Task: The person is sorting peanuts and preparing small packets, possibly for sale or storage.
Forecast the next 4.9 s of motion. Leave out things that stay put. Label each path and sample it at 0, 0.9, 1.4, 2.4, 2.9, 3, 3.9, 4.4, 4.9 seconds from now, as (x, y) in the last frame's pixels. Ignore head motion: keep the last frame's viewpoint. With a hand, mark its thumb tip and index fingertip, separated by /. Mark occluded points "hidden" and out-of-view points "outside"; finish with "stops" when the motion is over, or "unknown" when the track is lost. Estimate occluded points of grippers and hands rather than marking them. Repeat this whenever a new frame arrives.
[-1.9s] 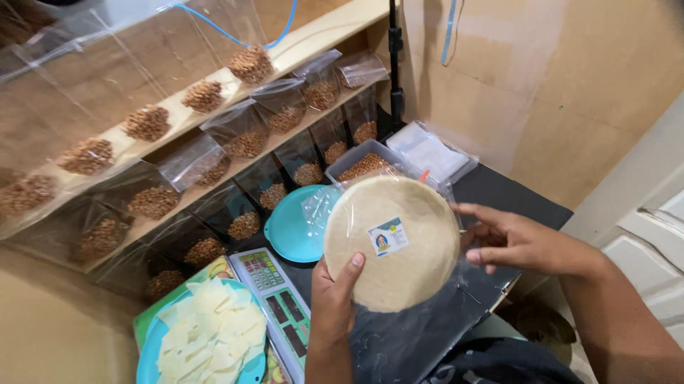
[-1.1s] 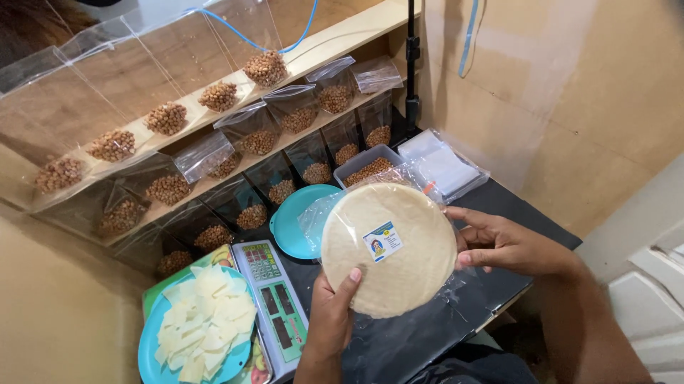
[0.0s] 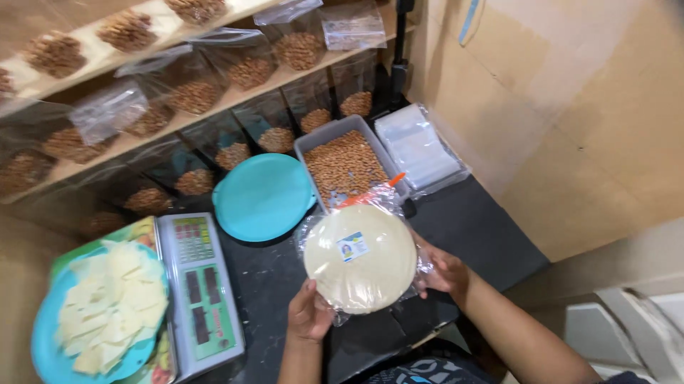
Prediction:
round plastic-wrapped pack of pastry wrappers: (360, 258) (362, 260) (342, 273) (272, 194) (260, 194) stops
left hand: (313, 282)/(329, 261) (319, 299)/(334, 265) (298, 301)/(310, 278) (233, 224)/(234, 199) (240, 226)/(222, 186) (242, 222)/(216, 186) (324, 271)/(283, 231) (319, 269)/(279, 231) (320, 265)/(281, 228)
right hand: (445, 264)/(399, 227) (449, 265)/(395, 228) (424, 298)/(377, 244) (310, 176)/(296, 172) (287, 196)/(281, 163) (285, 200)/(280, 166) (358, 247)/(354, 223) (364, 229)/(361, 212) (366, 231)/(361, 221)

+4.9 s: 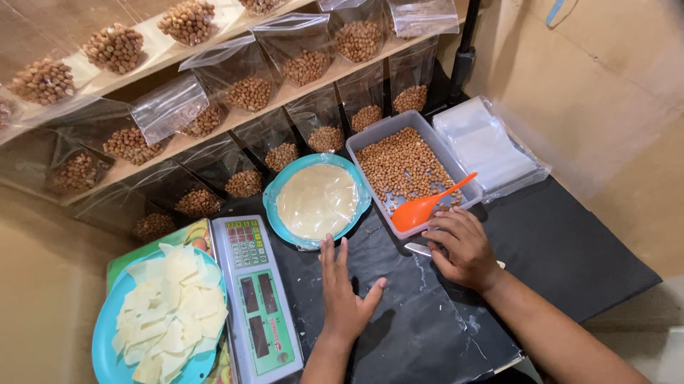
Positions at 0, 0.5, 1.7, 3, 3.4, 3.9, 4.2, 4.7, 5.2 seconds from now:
left hand: (383, 280)/(342, 240) (367, 270)/(333, 239) (360, 275)/(327, 244) (354, 274)/(322, 245) (352, 273)/(321, 244) (355, 273)/(323, 243) (360, 276)/(332, 244) (411, 228)/(376, 172) (386, 196)/(355, 161)
right hand: (433, 245)/(429, 234) (429, 255)/(419, 248) (431, 256)/(422, 250) (436, 251)/(432, 245) (434, 252)/(431, 245) (435, 251)/(431, 245) (437, 252)/(433, 244) (487, 178)/(486, 154) (446, 190)/(432, 179)

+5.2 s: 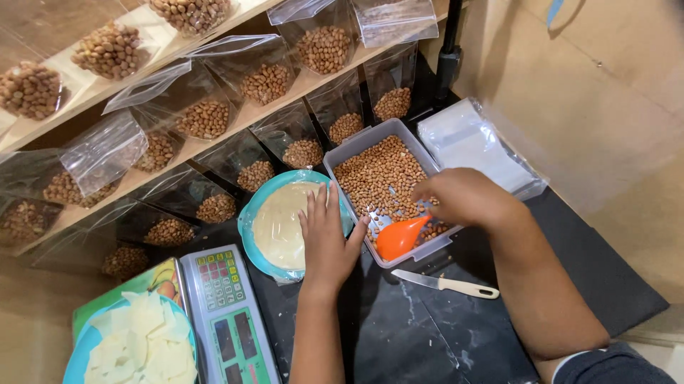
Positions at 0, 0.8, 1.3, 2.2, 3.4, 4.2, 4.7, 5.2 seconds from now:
orange plastic scoop: (405, 234) (381, 167) (404, 207) (385, 173) (365, 194) (391, 209) (384, 212) (387, 214)
left hand: (366, 221)/(330, 184) (353, 222)/(338, 195) (352, 221)/(337, 195) (353, 221)/(338, 195) stops
right hand: (432, 208)/(417, 196) (408, 182)/(395, 165) (439, 210)/(418, 197) (423, 186)/(406, 171) (403, 208)/(379, 189) (435, 214)/(411, 198) (429, 214)/(404, 199) (430, 216)/(405, 201)

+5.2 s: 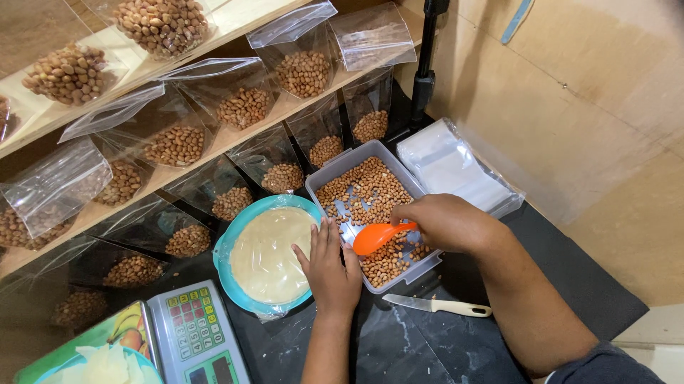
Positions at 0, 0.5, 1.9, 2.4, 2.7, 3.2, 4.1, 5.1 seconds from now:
orange plastic scoop: (381, 236) (386, 240) (395, 196) (397, 206) (398, 222) (386, 230) (379, 228) (389, 179)
right hand: (423, 236)/(398, 222) (427, 242)/(403, 226) (433, 203)/(413, 191) (432, 210)/(418, 199) (439, 217)/(419, 210) (425, 223)/(405, 218) (408, 223)/(403, 218) (417, 192)/(410, 181)

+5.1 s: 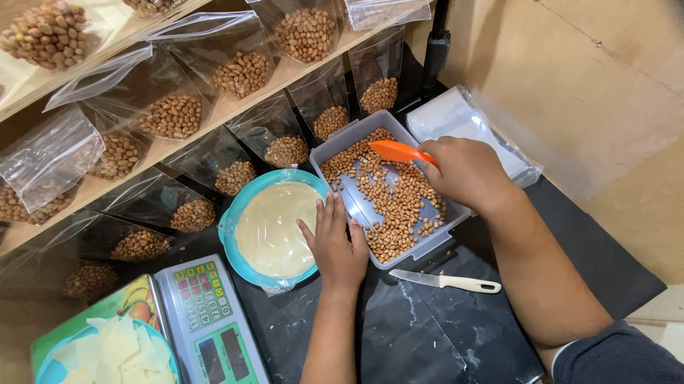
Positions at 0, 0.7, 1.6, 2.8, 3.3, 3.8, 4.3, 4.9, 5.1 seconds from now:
orange plastic scoop: (400, 153) (387, 169) (381, 182) (401, 203) (404, 208) (408, 195) (420, 196) (405, 204) (395, 194)
left hand: (352, 222)/(336, 196) (351, 223)/(335, 196) (352, 221)/(336, 195) (369, 233)/(378, 219) (377, 236)/(381, 231) (368, 227)/(366, 224) (370, 225)/(368, 218) (382, 229)/(382, 224) (382, 232)/(380, 223)
right hand: (430, 166)/(422, 155) (421, 177)/(413, 168) (419, 179)/(410, 176) (445, 192)/(432, 188) (447, 197)/(432, 191) (453, 189)/(438, 186) (470, 190)/(455, 184) (407, 217)/(401, 202) (392, 235)/(389, 224)

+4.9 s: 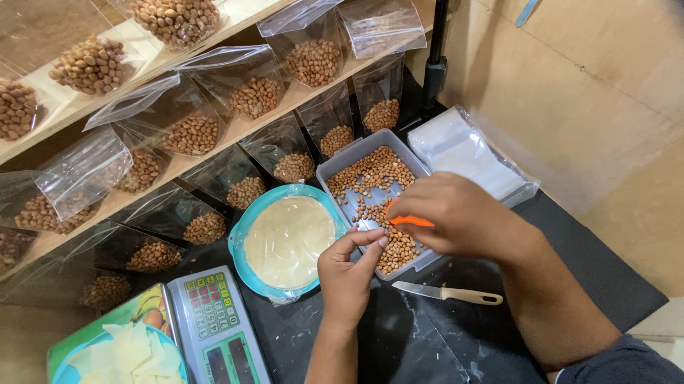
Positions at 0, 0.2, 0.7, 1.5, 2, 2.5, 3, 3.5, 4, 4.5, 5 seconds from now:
orange plastic scoop: (404, 215) (394, 206) (394, 209) (395, 210) (400, 214) (419, 223) (413, 224) (402, 220) (407, 210) (413, 210) (413, 212)
single peanut: (386, 236) (383, 239) (385, 239) (387, 239) (396, 246) (417, 258) (415, 258) (403, 257) (400, 248) (413, 233) (409, 236)
left hand: (383, 241)/(383, 236) (383, 243)/(381, 235) (382, 243)/(382, 233) (382, 242)/(383, 235) (392, 247)/(381, 241) (409, 259)/(399, 251) (407, 261)/(395, 251) (402, 259)/(388, 246) (398, 253)/(384, 245) (408, 237)/(399, 226) (405, 240)/(391, 231)
right hand: (406, 228)/(400, 214) (391, 245)/(388, 234) (395, 247)/(398, 236) (395, 244)/(400, 236) (408, 255)/(408, 243) (434, 273)/(433, 259) (433, 264)/(429, 257) (419, 266)/(416, 259) (413, 255)/(413, 246) (427, 238)/(426, 231) (425, 242)/(422, 234)

